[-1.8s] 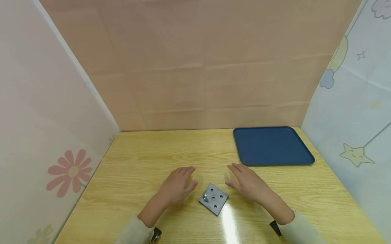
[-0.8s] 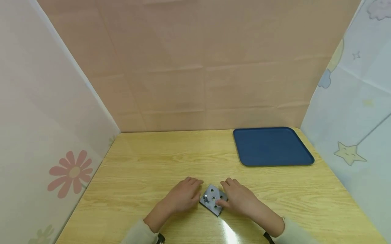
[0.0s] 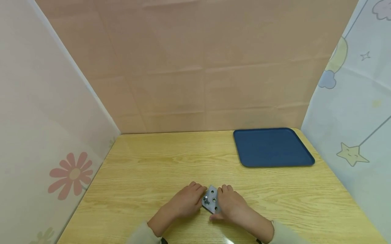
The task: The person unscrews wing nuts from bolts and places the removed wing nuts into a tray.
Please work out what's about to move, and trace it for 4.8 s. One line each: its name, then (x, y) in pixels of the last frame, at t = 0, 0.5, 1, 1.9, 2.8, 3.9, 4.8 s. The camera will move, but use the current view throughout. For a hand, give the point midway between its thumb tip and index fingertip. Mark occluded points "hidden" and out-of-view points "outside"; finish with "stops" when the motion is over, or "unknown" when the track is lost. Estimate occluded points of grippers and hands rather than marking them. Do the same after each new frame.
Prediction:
square gray metal plate with holes and bolt: (214, 201) (214, 201) (213, 192) (211, 184) (210, 180) stops
silver wing nut: (206, 201) (206, 200) (206, 192) (205, 186) (207, 183) (209, 182) (209, 181)
left hand: (207, 197) (208, 198) (206, 186) (209, 179) stops
right hand: (218, 210) (220, 208) (219, 198) (217, 188) (215, 184) (210, 187) (212, 185)

